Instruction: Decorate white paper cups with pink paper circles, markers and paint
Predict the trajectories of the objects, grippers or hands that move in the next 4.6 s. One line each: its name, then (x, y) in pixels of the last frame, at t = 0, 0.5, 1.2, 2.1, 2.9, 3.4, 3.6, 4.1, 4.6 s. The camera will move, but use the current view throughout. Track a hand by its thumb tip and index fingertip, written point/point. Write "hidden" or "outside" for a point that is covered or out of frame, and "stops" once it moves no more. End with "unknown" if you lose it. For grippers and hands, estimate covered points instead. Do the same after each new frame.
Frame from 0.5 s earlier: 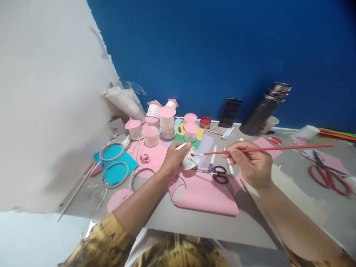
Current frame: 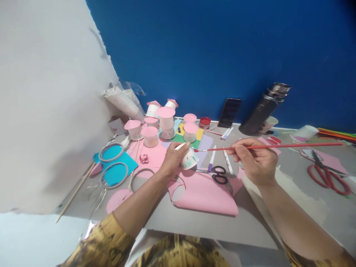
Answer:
white paper cup with teal pattern: (189, 157) (190, 156) (191, 155) (191, 155) (193, 152) (199, 153) (201, 152) (197, 155) (195, 154)
long red paintbrush: (267, 147) (265, 142) (256, 151) (253, 153) (274, 143) (238, 168) (230, 167) (273, 165) (295, 143)
right hand: (236, 146)/(232, 149) (237, 143)/(233, 148) (226, 152)/(223, 157) (223, 153)/(220, 158) (244, 136)/(237, 138) (216, 153)/(216, 154) (218, 157)/(215, 158) (237, 148)/(230, 143) (257, 141)/(248, 146)

